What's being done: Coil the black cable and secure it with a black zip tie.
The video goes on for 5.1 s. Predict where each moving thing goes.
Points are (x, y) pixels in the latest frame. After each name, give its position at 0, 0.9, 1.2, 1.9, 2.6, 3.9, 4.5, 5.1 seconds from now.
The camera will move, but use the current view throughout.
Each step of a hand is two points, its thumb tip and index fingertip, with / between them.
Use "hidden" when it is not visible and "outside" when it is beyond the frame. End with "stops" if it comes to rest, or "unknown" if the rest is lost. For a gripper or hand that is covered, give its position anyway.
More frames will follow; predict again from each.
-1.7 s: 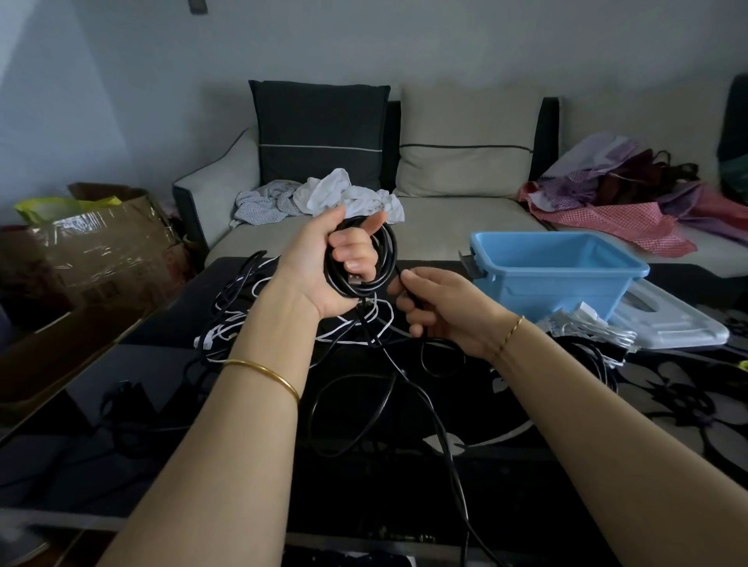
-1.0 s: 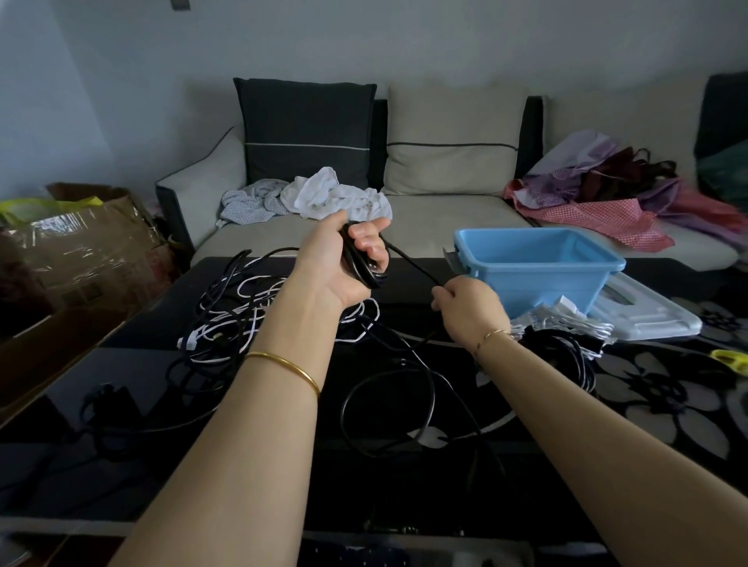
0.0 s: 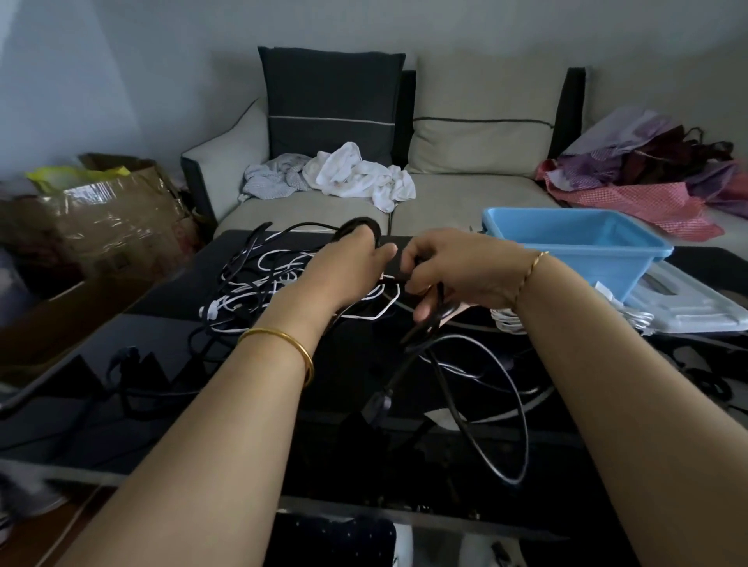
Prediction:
black cable: (362, 230) (377, 284) (378, 251) (387, 232) (365, 227) (386, 297) (360, 297) (363, 292)
left hand: (391, 241)/(370, 251) (409, 232)/(433, 273) (381, 192)/(423, 212) (366, 163)/(422, 184) (335, 164)/(386, 177) (425, 261)/(391, 299) (414, 293)/(400, 296) (399, 269)/(394, 294)
right hand: (411, 289)/(402, 275) (420, 255)/(428, 279) (411, 299)/(424, 289) (447, 233)/(440, 241) (441, 308)/(412, 299) (458, 252)/(462, 235) (438, 238)/(442, 247) (410, 255)/(406, 244)

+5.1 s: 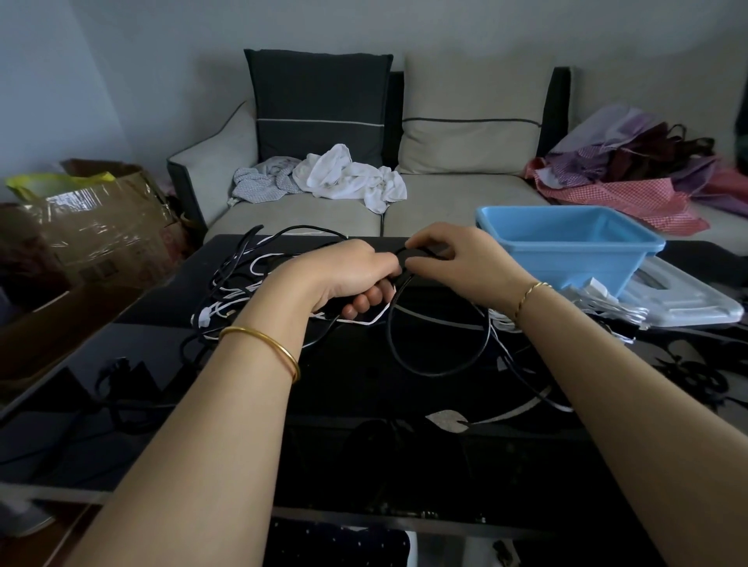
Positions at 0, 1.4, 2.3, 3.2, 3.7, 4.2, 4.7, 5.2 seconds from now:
black cable: (360, 295) (357, 263) (371, 261) (368, 241) (359, 250) (357, 243) (356, 292) (331, 283)
left hand: (396, 270)/(393, 297) (375, 216)/(392, 258) (380, 209)/(395, 223) (346, 170)/(360, 199) (345, 182)/(357, 212) (351, 223)/(348, 242) (389, 257)/(383, 285) (367, 243)/(362, 250)
right hand: (407, 256)/(402, 245) (415, 236)/(378, 222) (412, 243)/(413, 262) (374, 310)/(384, 310) (381, 311)/(377, 303) (398, 277)/(406, 292) (421, 208)/(428, 245) (402, 279)/(419, 319)

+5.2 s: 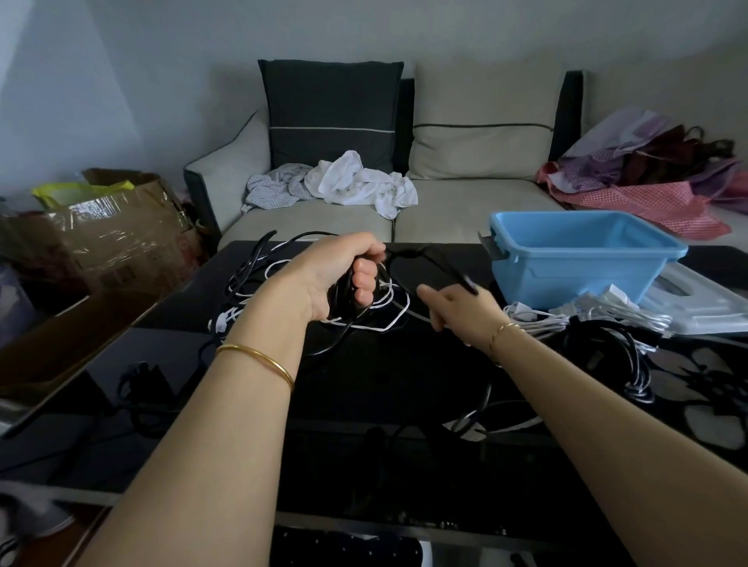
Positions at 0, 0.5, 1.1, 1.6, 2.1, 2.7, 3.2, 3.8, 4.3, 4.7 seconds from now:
black cable: (348, 290) (365, 292) (363, 300) (377, 284) (367, 259) (316, 235) (344, 258) (380, 294) (359, 242) (365, 238)
left hand: (384, 250)/(380, 257) (397, 248)/(395, 263) (402, 269)/(400, 292) (403, 243)/(410, 271) (370, 207)/(386, 221) (292, 196)/(311, 185) (326, 204)/(340, 218) (434, 238)/(438, 284) (352, 182)/(375, 195) (387, 211)/(386, 253)
right hand: (418, 285)/(435, 326) (394, 285)/(391, 264) (442, 215)/(444, 221) (448, 282)/(422, 259) (432, 254)/(435, 263) (414, 280)/(417, 302) (368, 295)/(385, 307) (434, 222)/(433, 228) (396, 295)/(400, 316) (395, 286)/(405, 298)

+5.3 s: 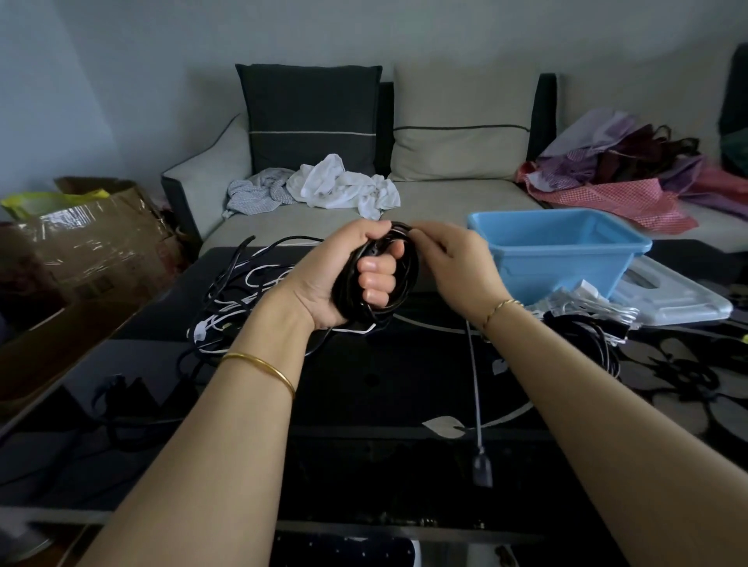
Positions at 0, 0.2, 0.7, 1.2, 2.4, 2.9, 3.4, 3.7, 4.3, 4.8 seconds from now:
black cable: (375, 276) (366, 266) (340, 271) (392, 295) (608, 323) (640, 332) (596, 319) (489, 304) (432, 301) (432, 295)
black zip tie: hidden hidden hidden hidden hidden (675, 371) (669, 243) (547, 290) (438, 265) (450, 267)
left hand: (393, 227)/(398, 249) (371, 212)/(382, 228) (352, 225)/(358, 242) (406, 212)/(419, 279) (612, 267)/(600, 280) (646, 288)/(627, 285) (604, 275)/(607, 293) (493, 258)/(496, 277) (439, 250)/(441, 277) (433, 247)/(416, 248)
right hand: (413, 229)/(401, 238) (406, 254)/(403, 276) (336, 331)/(348, 337) (397, 254)/(404, 250) (622, 274)/(629, 271) (683, 374)/(695, 390) (681, 250)/(669, 239) (533, 289)/(520, 288) (465, 310)/(461, 287) (460, 279)/(478, 265)

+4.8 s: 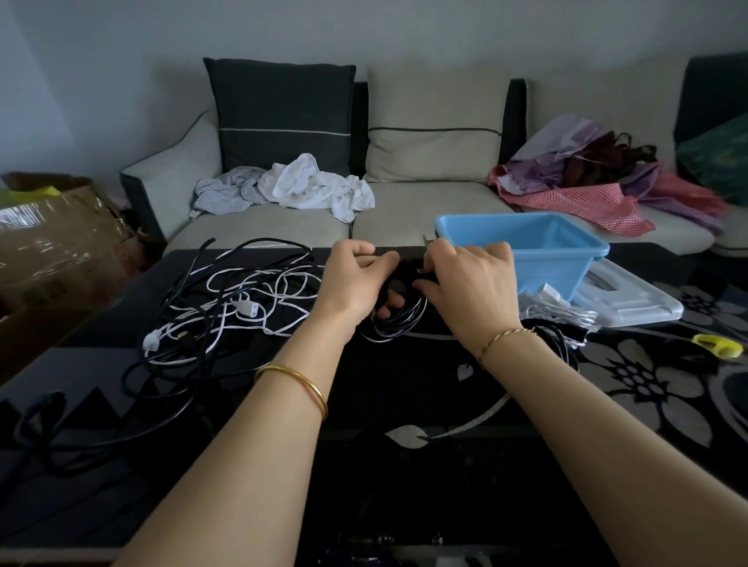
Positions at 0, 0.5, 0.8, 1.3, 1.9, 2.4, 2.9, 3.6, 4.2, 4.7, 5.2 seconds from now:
black cable: (394, 302) (403, 305) (409, 306) (409, 305) (403, 307) (408, 311) (407, 310) (410, 309) (409, 308) (408, 307) (422, 314)
black zip tie: (411, 272) (416, 267) (416, 264) (416, 255) (410, 257) (415, 264) (409, 256) (421, 269) (423, 266) (427, 265) (434, 270)
left hand: (394, 253)/(377, 253) (394, 254)/(403, 255) (405, 256)/(417, 256) (406, 255)/(408, 259) (404, 259)/(398, 248) (410, 259)/(400, 251) (404, 249)/(411, 270) (412, 265)/(415, 277) (410, 266)/(414, 277) (426, 263)/(410, 262) (438, 273)/(423, 260)
right hand: (421, 285)/(439, 270) (422, 268)/(424, 257) (418, 265)/(423, 256) (418, 258)/(421, 251) (416, 264)/(418, 258) (421, 262)/(423, 260) (414, 255)/(420, 253) (422, 259)/(418, 257) (422, 257)/(424, 253) (416, 263)/(419, 258) (425, 274)/(421, 261)

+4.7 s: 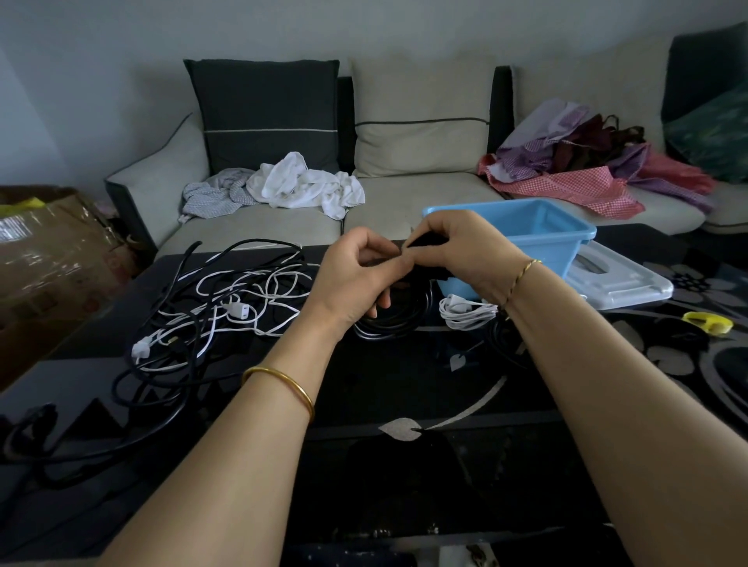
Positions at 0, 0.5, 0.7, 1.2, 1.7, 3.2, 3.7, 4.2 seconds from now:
black cable: (395, 300) (409, 307) (418, 303) (416, 304) (389, 281) (374, 282) (376, 272) (378, 265)
black zip tie: (411, 257) (420, 262) (432, 266) (428, 266) (397, 242) (380, 257) (379, 240) (384, 225)
left hand: (411, 255)/(394, 255) (423, 264)/(406, 252) (430, 259)/(427, 259) (425, 254)/(422, 264) (377, 229)/(376, 245) (382, 227)/(384, 250) (383, 214)/(381, 249) (378, 220)/(386, 227)
right hand: (400, 256)/(404, 250) (411, 267)/(406, 253) (413, 265)/(404, 272) (414, 269)/(407, 273) (417, 245)/(405, 251) (382, 269)/(380, 283) (388, 247)/(379, 268) (379, 232)/(372, 257)

